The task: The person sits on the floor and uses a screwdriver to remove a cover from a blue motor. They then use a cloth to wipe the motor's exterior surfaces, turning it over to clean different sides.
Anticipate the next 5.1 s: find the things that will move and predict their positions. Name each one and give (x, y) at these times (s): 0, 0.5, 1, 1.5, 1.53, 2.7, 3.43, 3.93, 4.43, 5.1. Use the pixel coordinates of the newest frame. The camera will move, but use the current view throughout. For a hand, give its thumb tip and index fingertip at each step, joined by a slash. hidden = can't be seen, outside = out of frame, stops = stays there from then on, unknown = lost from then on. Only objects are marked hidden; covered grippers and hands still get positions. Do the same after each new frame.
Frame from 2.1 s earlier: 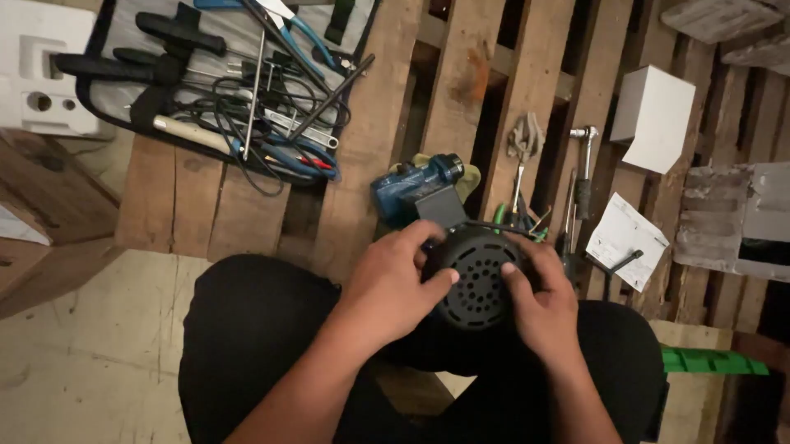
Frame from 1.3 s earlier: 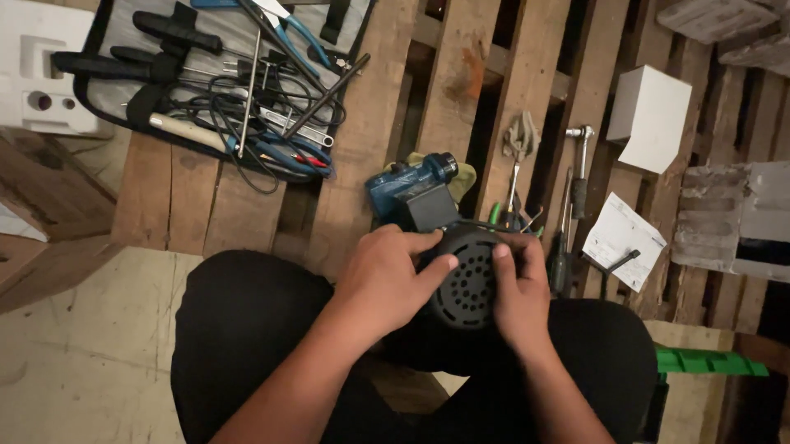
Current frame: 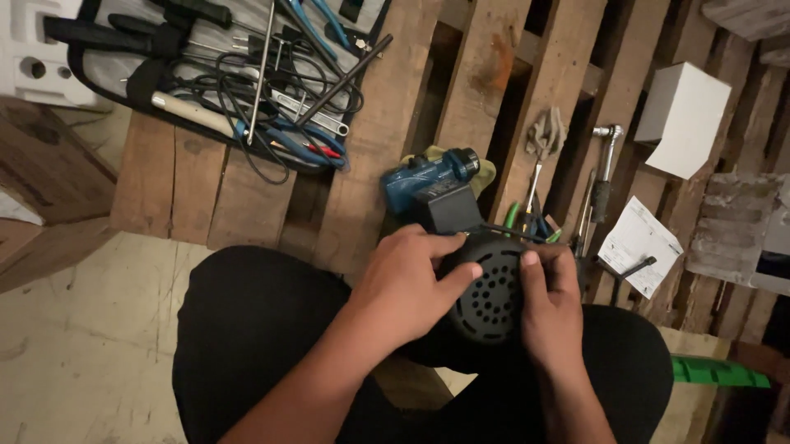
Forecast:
blue motor with black fan cover: (464, 249) (469, 259) (463, 252) (460, 262) (460, 264) (500, 290) (516, 275) (483, 280) (472, 255) (428, 270)
black-handled screwdriver: (583, 244) (583, 244) (583, 244) (583, 244) (583, 244) (583, 244) (580, 279) (607, 291) (640, 314) (693, 350)
left hand: (470, 273)/(456, 244) (463, 258)/(456, 242) (466, 271)/(454, 238) (462, 281)/(455, 243) (462, 282)/(455, 243) (517, 328)/(531, 263) (526, 316)/(505, 251) (495, 303)/(461, 240) (488, 292)/(459, 250) (415, 309)/(399, 271)
right hand: (530, 260)/(524, 264) (533, 252)/(526, 252) (521, 247)/(514, 248) (522, 256)/(517, 239) (523, 256)/(518, 239) (707, 365)/(692, 334) (572, 318)/(585, 302) (612, 328)/(634, 319) unknown

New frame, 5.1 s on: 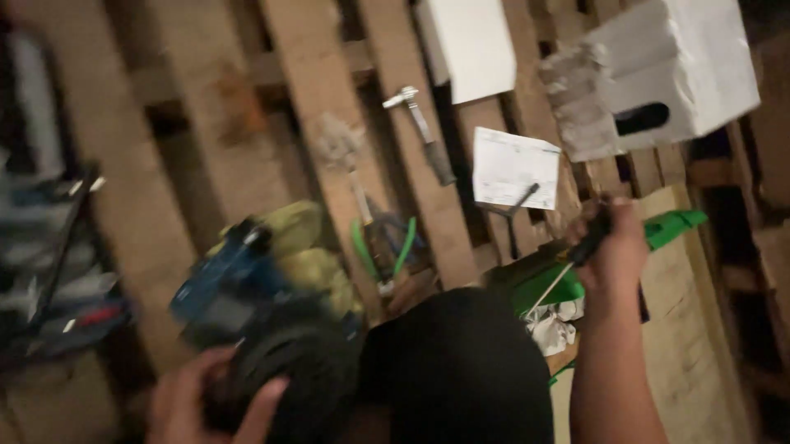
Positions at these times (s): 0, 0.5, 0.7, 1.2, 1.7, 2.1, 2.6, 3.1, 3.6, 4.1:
blue motor with black fan cover: (272, 339) (228, 358) (215, 363) (189, 374) (238, 365) (249, 351) (213, 364) (178, 335) (174, 305) (173, 303)
black-handled screwdriver: (578, 257) (591, 269) (591, 273) (549, 292) (515, 305) (545, 299) (602, 203) (126, 172) (99, 196) (97, 199)
right hand: (621, 201)/(606, 195) (584, 235)/(579, 226) (581, 241)/(577, 231) (539, 257)/(534, 247) (512, 281)/(511, 266) (537, 289)/(541, 260) (726, 105)/(653, 105) outside outside outside

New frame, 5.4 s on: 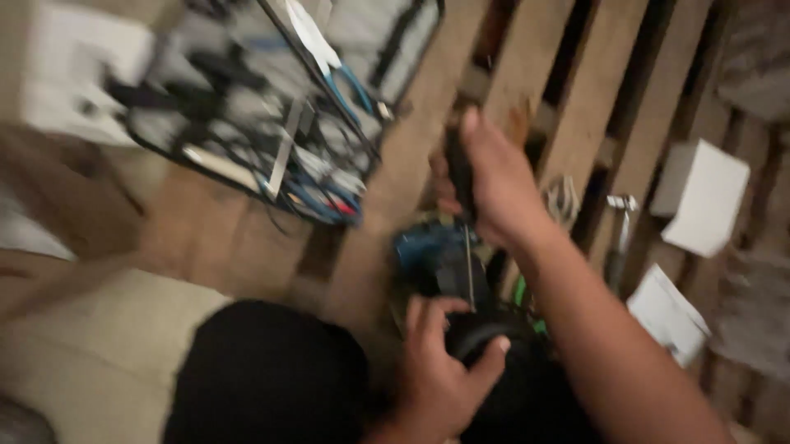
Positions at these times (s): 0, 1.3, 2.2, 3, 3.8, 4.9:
blue motor with black fan cover: (467, 306) (467, 330) (462, 334) (446, 328) (456, 357) (455, 365)
black-handled screwdriver: (465, 210) (457, 218) (440, 222) (437, 221) (450, 248) (461, 239)
left hand: (498, 345)/(469, 311) (489, 346)/(461, 319) (480, 350)/(452, 325) (476, 347)/(451, 320) (459, 351)/(436, 325) (458, 350)/(433, 321)
right hand: (474, 116)/(453, 137) (433, 166)/(437, 128) (421, 158)/(406, 142) (417, 164)/(434, 140) (447, 157)/(416, 182) (474, 157)/(471, 161)

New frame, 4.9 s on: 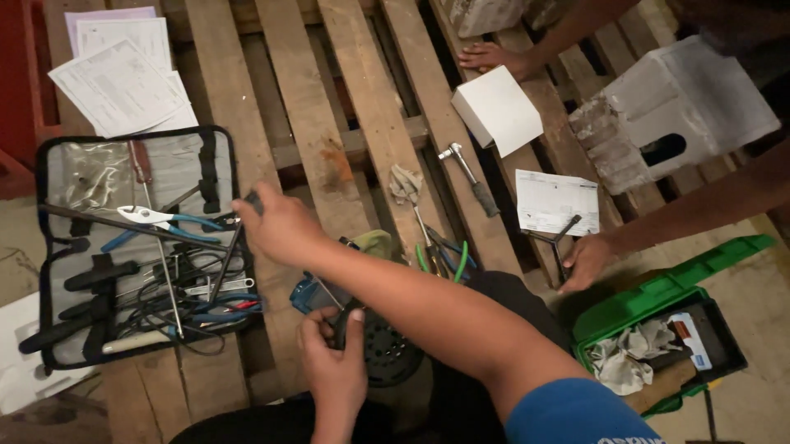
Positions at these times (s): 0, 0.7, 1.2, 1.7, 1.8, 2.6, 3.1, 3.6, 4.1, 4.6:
blue motor with black fan cover: (368, 331) (366, 332) (370, 342) (375, 327) (377, 320) (388, 299) (380, 297) (375, 297) stops
black-handled screwdriver: (294, 253) (282, 259) (297, 250) (470, 245) (474, 278) (479, 280) (473, 278) (472, 276) (463, 271) (464, 271)
left hand: (358, 319)/(334, 315) (352, 316)/(330, 313) (354, 312)/(329, 314) (432, 381)/(376, 291) (422, 370)/(372, 285) (432, 322)/(422, 291) (429, 309)/(423, 303) stops
right hand: (240, 207)/(258, 205) (217, 226)/(222, 230) (246, 199)/(264, 193) (456, 201)/(463, 193) (473, 249)/(488, 227) (512, 262)/(503, 257) (504, 258)/(495, 255) (505, 256)/(496, 254) (493, 252)/(492, 246) (495, 260)/(489, 250)

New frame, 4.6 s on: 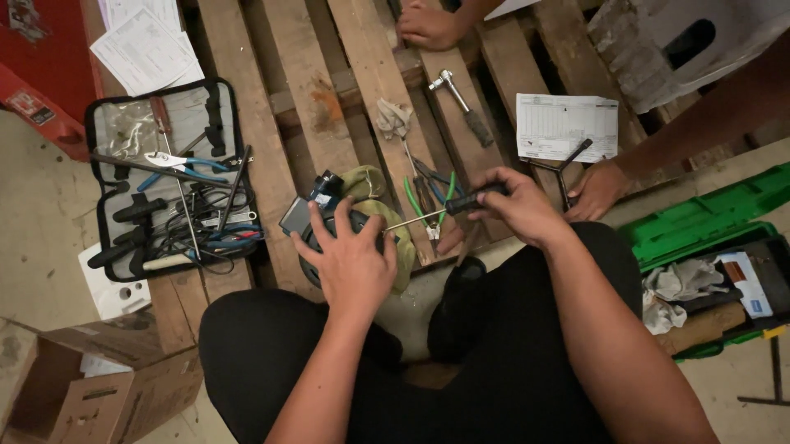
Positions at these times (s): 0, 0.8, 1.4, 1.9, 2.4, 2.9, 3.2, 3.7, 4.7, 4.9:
left hand: (385, 236)/(380, 234) (387, 244)/(378, 234) (384, 243)/(368, 216) (384, 244)/(373, 227) stops
right hand: (480, 195)/(478, 185) (486, 189)/(486, 204) (476, 195)/(477, 186) (480, 194)/(487, 199) (478, 197)/(491, 197) (478, 199)/(486, 193) (479, 205)/(491, 204) (478, 199)/(483, 208) (467, 182)/(477, 200) (476, 190)/(492, 220)

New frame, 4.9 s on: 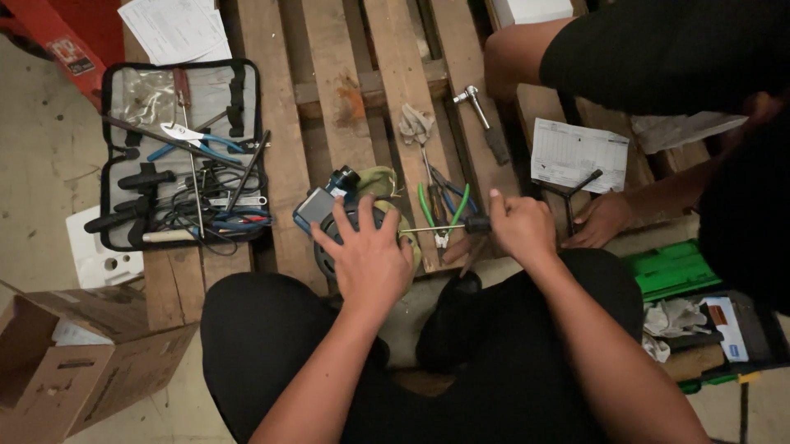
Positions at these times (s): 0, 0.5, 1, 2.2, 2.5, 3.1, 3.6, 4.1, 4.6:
blue motor with black fan cover: (344, 222) (347, 223) (350, 222) (355, 208) (355, 208) (355, 208) (355, 208) (355, 208) (362, 220)
black-handled screwdriver: (467, 224) (468, 222) (473, 226) (360, 335) (354, 337) (352, 333) (349, 337) (348, 338) (363, 344)
left hand: (400, 242)/(392, 221) (402, 244)/(395, 222) (406, 246)/(397, 220) (329, 294)/(341, 277) (347, 292)/(347, 280) (350, 285)/(349, 270) (351, 287)/(349, 274) (355, 283)/(350, 279) (351, 261)/(326, 253)
right hand: (494, 199)/(503, 231) (496, 188)/(505, 222) (489, 200)/(504, 232) (368, 368)/(360, 359) (357, 364)/(350, 352) (355, 355)/(342, 349) (345, 356)/(338, 351) (347, 350)/(344, 349) (359, 353)/(358, 347)

